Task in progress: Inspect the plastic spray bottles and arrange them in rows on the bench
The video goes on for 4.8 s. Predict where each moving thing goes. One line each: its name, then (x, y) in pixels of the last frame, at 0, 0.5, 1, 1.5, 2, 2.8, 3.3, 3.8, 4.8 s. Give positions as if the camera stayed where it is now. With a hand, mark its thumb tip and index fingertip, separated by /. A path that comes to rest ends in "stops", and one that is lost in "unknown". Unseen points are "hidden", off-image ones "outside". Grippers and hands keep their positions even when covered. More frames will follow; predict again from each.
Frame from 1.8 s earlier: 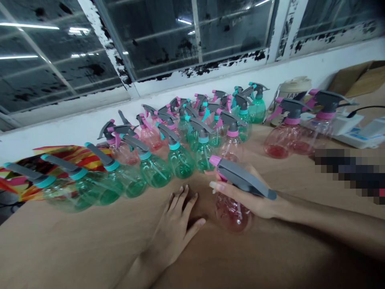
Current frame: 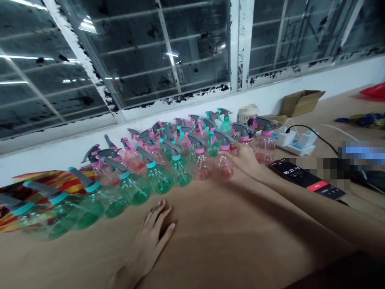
pink spray bottle with grey head: (244, 143) (244, 143) (244, 143) (244, 143) (250, 159) (182, 210) (177, 209) (174, 210) (166, 219)
left hand: (170, 223)/(171, 208) (169, 224)/(171, 207) (167, 223)/(169, 205) (167, 220)/(169, 203) (167, 221)/(170, 204) (175, 227)/(173, 211) stops
right hand: (222, 150)/(225, 148) (220, 148)/(224, 143) (248, 139)/(256, 133) (238, 144)/(244, 140) (248, 156)/(253, 149) (177, 217)/(189, 191) (168, 202)/(168, 201) (168, 202)/(174, 206) (160, 213)/(158, 202)

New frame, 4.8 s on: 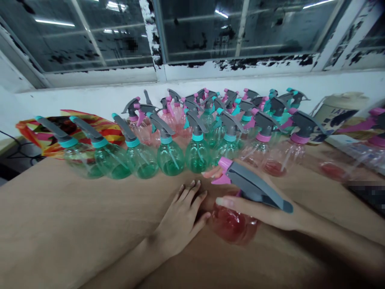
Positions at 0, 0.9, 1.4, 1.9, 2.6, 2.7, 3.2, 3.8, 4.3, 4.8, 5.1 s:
right hand: (221, 198)/(217, 183) (219, 188)/(221, 194) (220, 185)/(215, 185) (220, 186)/(211, 176) (217, 184)/(232, 194) (219, 186)/(234, 196) (219, 184)/(211, 167) (219, 184)/(219, 189) (220, 187)/(214, 184) (222, 184)/(215, 184) (220, 183)/(218, 188)

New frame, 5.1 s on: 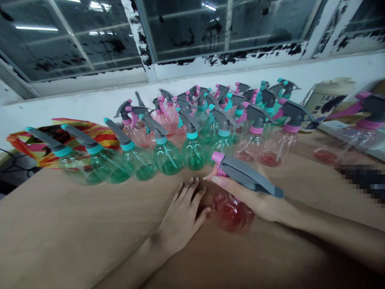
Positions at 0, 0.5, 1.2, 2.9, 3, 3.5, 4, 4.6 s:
pink spray bottle with grey head: (233, 203) (235, 202) (240, 202) (309, 140) stops
pink spray bottle with grey head: (345, 142) (345, 142) (345, 142) (345, 142) (345, 142) (342, 134) outside (238, 197)
right hand: (214, 178)/(213, 183) (213, 182)/(215, 185) (246, 200)/(242, 185) (376, 128)/(359, 127) outside/(381, 133) (347, 121)/(343, 123) outside (236, 194)/(237, 182)

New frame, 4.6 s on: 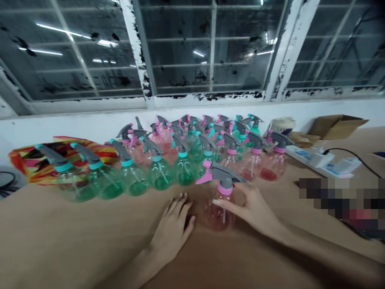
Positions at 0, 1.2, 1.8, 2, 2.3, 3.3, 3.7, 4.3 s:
right hand: (217, 201)/(219, 192) (207, 189)/(206, 193) (204, 189)/(197, 187) (205, 191)/(202, 192) unknown

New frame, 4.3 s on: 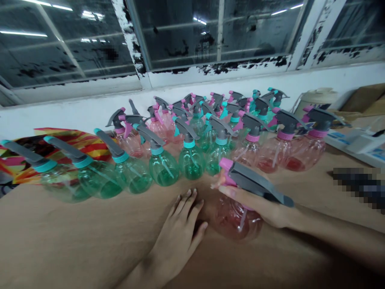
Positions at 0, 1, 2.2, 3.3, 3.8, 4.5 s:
pink spray bottle with grey head: (239, 209) (239, 209) (236, 216) (241, 270) (235, 269) (247, 267)
right hand: (223, 191)/(217, 190) (222, 197)/(212, 187) (219, 197)/(220, 197) (216, 243)/(215, 243) outside/(209, 200) (242, 274)/(237, 232)

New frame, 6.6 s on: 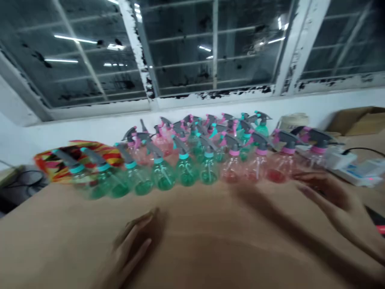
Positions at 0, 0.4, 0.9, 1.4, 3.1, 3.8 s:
green spray bottle with grey head: (87, 181) (87, 181) (72, 196) (50, 216) (216, 210) (215, 206)
left hand: (145, 240)/(152, 219) (71, 221)/(72, 217) unknown
right hand: (302, 189)/(300, 182) (128, 259)/(126, 263) outside (126, 283)/(131, 285) (212, 195)/(201, 180) (209, 190)/(204, 186)

